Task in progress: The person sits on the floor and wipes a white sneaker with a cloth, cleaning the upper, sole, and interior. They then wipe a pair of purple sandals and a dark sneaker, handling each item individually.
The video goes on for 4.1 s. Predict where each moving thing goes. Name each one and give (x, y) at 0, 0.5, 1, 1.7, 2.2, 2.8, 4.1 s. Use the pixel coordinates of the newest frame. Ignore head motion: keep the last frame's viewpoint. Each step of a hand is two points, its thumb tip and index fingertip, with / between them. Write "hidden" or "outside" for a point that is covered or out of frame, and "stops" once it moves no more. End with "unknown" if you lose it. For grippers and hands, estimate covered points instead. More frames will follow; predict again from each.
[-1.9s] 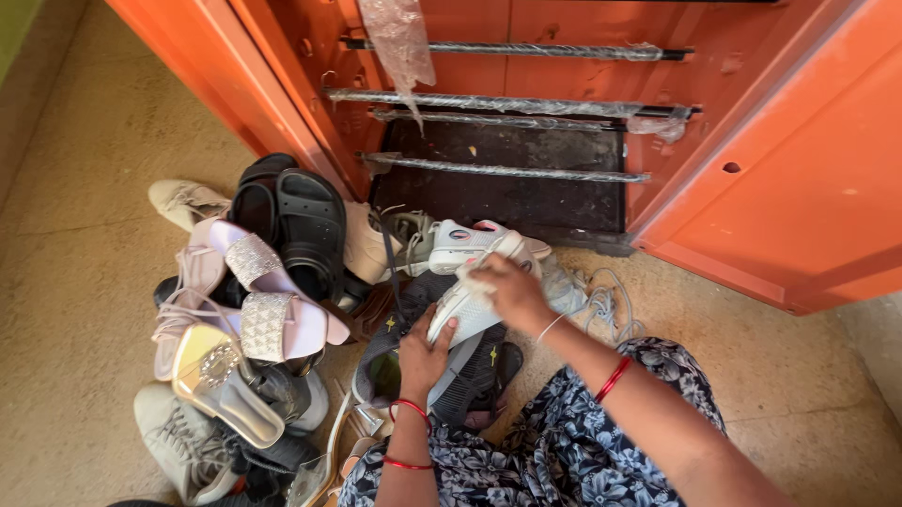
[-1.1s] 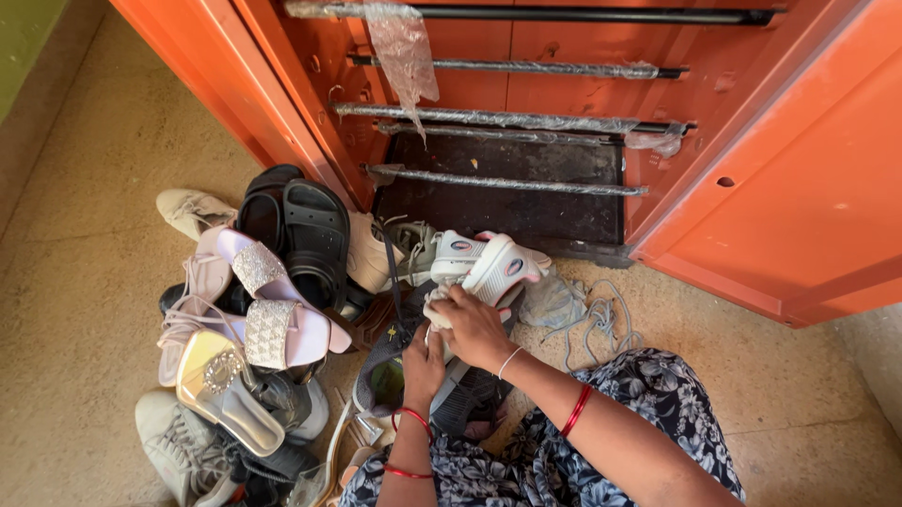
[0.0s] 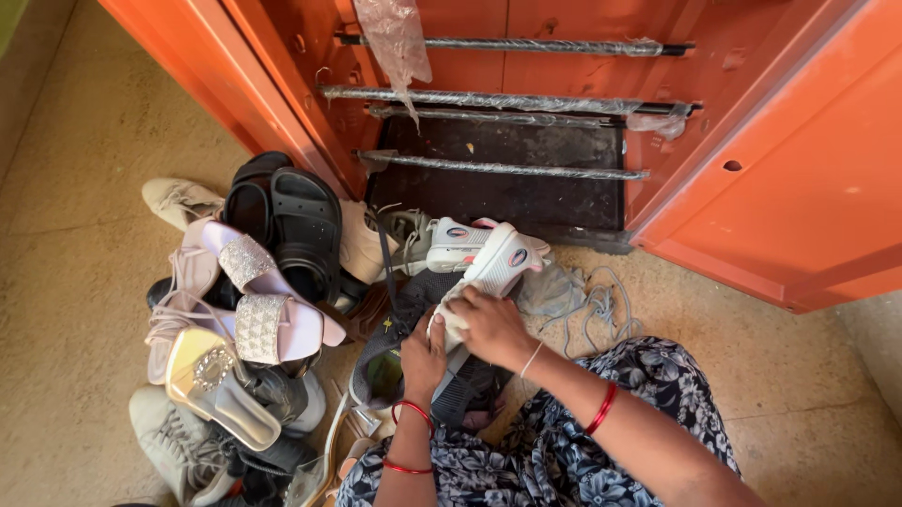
white sneaker with pink lining: (483, 279) (478, 292) (456, 284) (445, 306) (439, 300) (455, 315) (412, 329)
crumpled off-white cloth: (452, 313) (539, 253) (496, 244) (443, 289) (435, 302) (429, 279) (432, 281)
left hand: (439, 314)/(437, 305) (443, 314)/(437, 303) (473, 333)/(410, 285) (470, 334)/(429, 281) (454, 313)/(406, 274) (477, 342)/(418, 292) (419, 355)/(343, 334)
right hand: (462, 328)/(452, 302) (535, 247)/(537, 237) (484, 278)/(488, 237) (439, 306)/(440, 283) (433, 344)/(443, 307) (417, 279)/(432, 277) (425, 280)/(430, 275)

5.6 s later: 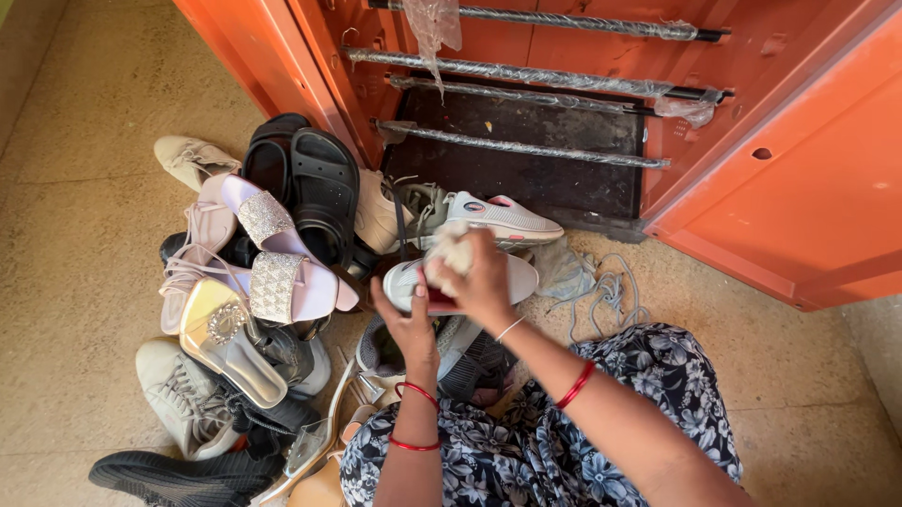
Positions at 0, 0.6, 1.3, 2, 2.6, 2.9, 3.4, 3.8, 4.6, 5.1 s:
white sneaker with pink lining: (458, 284) (466, 275) (476, 281) (462, 279) (466, 280) (472, 278) (484, 278) (468, 281) (435, 251) (411, 247)
crumpled off-white cloth: (450, 252) (443, 294) (447, 307) (469, 274) (473, 267) (541, 249) (556, 229) (538, 211) (453, 255) (453, 293)
left hand: (420, 286)/(376, 277) (412, 289)/(392, 274) (436, 293)/(403, 280) (415, 287)/(398, 287) (415, 289)/(399, 288) (415, 289)/(401, 288) (464, 310)/(424, 286) (429, 298)/(419, 289) (402, 294)/(419, 284) (371, 297)/(402, 275)
right hand: (435, 264)/(461, 248) (443, 309)/(436, 284) (444, 322)/(434, 301) (472, 290)/(463, 269) (486, 289)/(467, 271) (544, 270)/(534, 241) (545, 233)/(550, 220) (529, 225)/(535, 207) (451, 297)/(429, 275) (464, 308)/(454, 307)

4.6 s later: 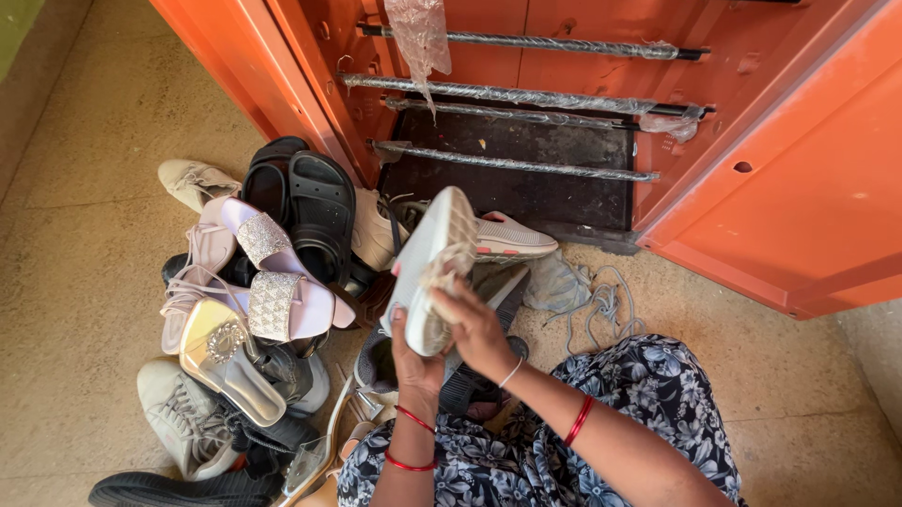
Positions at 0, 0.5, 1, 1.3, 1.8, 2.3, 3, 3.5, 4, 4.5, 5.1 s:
white sneaker with pink lining: (431, 268) (407, 264) (407, 263) (405, 261) (422, 259) (423, 262) (435, 262) (443, 263) (422, 262) (453, 279) (450, 259)
crumpled off-white cloth: (448, 272) (449, 309) (415, 290) (407, 330) (425, 321) (436, 310) (443, 238) (483, 215) (450, 292) (498, 196) (418, 285)
left hand: (398, 311)/(416, 300) (368, 315)/(399, 292) (369, 313)/(398, 291) (365, 310)/(395, 290) (379, 311)/(412, 293) (380, 307)/(415, 291) (388, 309)/(428, 293) (392, 308)/(435, 292) (393, 312)/(410, 296) (432, 323)/(414, 295) (415, 315)/(406, 297)
right hand: (447, 313)/(425, 292) (460, 324)/(450, 323) (415, 316)/(401, 280) (416, 356)/(400, 335) (421, 333)/(421, 336) (436, 325)/(423, 304) (464, 269)/(439, 262) (486, 238)/(475, 220) (470, 309)/(450, 289) (511, 221)/(495, 202) (441, 300)/(422, 310)

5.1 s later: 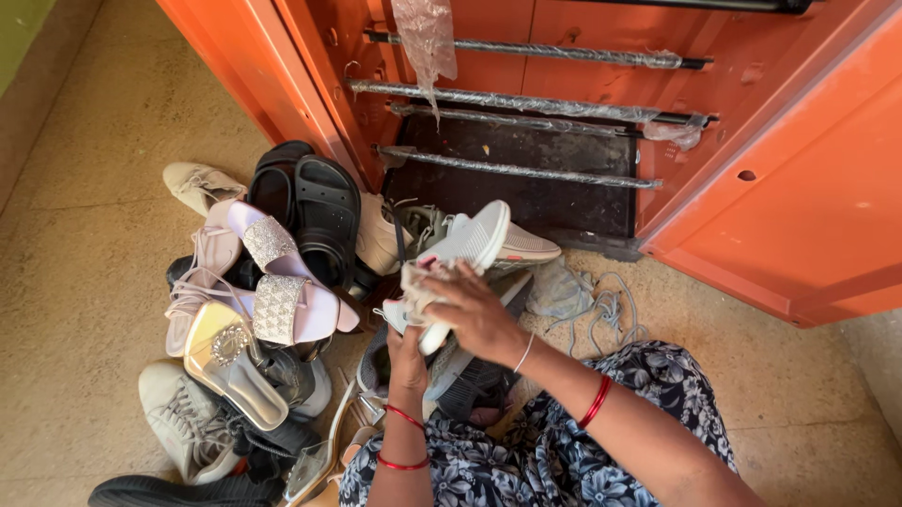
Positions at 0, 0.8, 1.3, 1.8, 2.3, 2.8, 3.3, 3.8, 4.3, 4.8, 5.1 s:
white sneaker with pink lining: (455, 263) (481, 281) (467, 292) (471, 275) (473, 295) (474, 303) (486, 298) (485, 298) (477, 300) (489, 290) (474, 295)
crumpled off-white cloth: (424, 289) (414, 313) (515, 248) (428, 314) (526, 245) (509, 255) (543, 235) (529, 233) (498, 247) (437, 323) (451, 293)
left hand: (420, 318)/(411, 300) (437, 323)/(427, 305) (442, 320)/(432, 303) (431, 317)/(427, 300) (449, 325)/(435, 306) (455, 338)/(430, 297) (403, 304)/(401, 285) (453, 338)/(431, 300) (473, 337)/(420, 285) (463, 329)/(440, 292) (476, 329)/(409, 290)
right hand: (446, 303)/(428, 313) (435, 333)/(414, 328) (536, 254)/(516, 252) (452, 317)/(434, 319) (541, 254)/(523, 234) (525, 266)/(504, 253) (553, 245)/(548, 225) (534, 249)/(523, 231) (520, 262)/(495, 246) (447, 325)/(436, 321) (481, 293)/(459, 294)

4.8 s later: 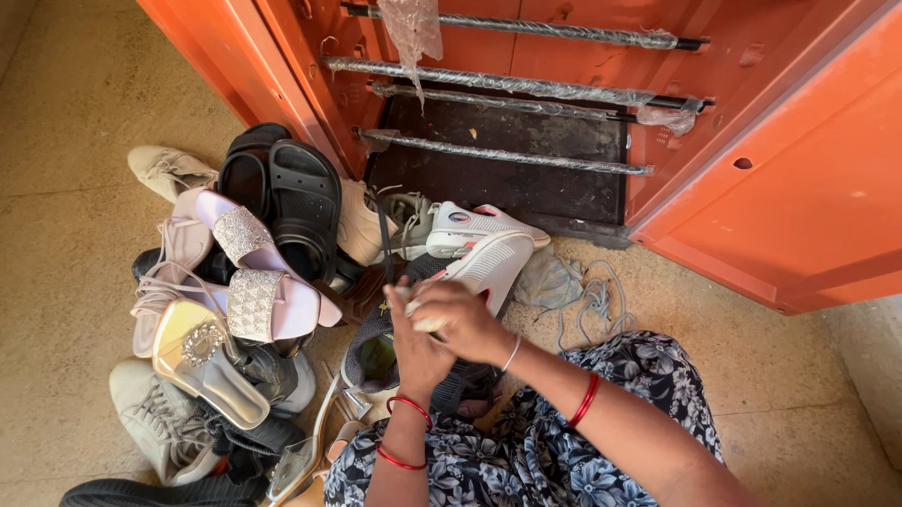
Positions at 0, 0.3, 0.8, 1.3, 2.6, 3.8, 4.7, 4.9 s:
white sneaker with pink lining: (475, 279) (459, 285) (468, 283) (462, 287) (469, 247) (574, 232) (455, 227) (408, 234)
crumpled off-white cloth: (421, 314) (435, 283) (441, 271) (477, 254) (467, 222) (581, 189) (499, 242) (464, 275)
left hand: (449, 319)/(423, 282) (462, 320)/(391, 280) (466, 319)/(393, 286) (466, 316)/(408, 280) (477, 272)/(437, 218) (582, 261)/(548, 185) (469, 253)/(408, 228) (409, 259)/(356, 256)
right hand: (431, 315)/(420, 312) (467, 282)/(444, 283) (471, 290)/(446, 283) (500, 262)/(476, 257) (490, 291)/(474, 227) (587, 217)/(578, 196) (514, 274)/(504, 264) (484, 301)/(465, 285)

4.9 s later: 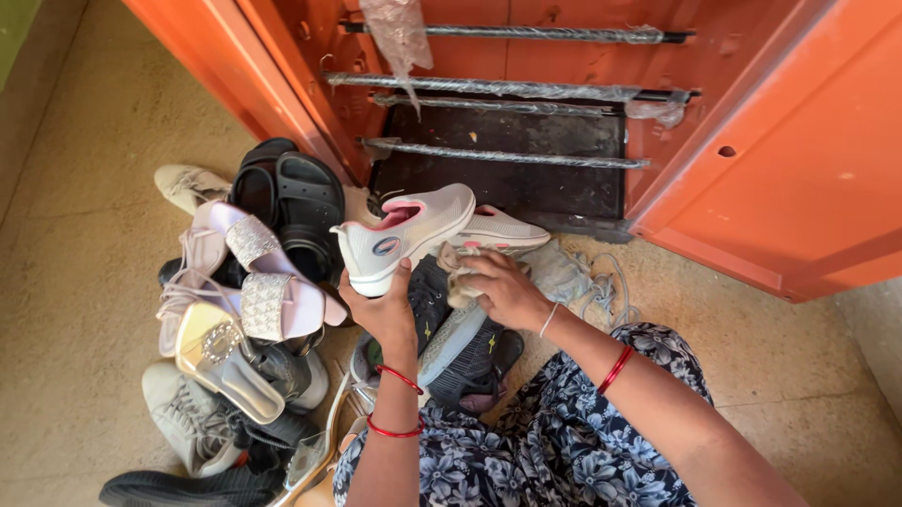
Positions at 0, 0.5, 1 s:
white sneaker with pink lining: (404, 237) (396, 218) (380, 118)
crumpled off-white cloth: (459, 275) (439, 275) (457, 264)
left hand: (405, 260)/(356, 259) (400, 258)/(359, 265) (389, 169)/(362, 184)
right hand: (480, 299)/(462, 284) (430, 262)/(430, 239) (402, 168)/(406, 141)

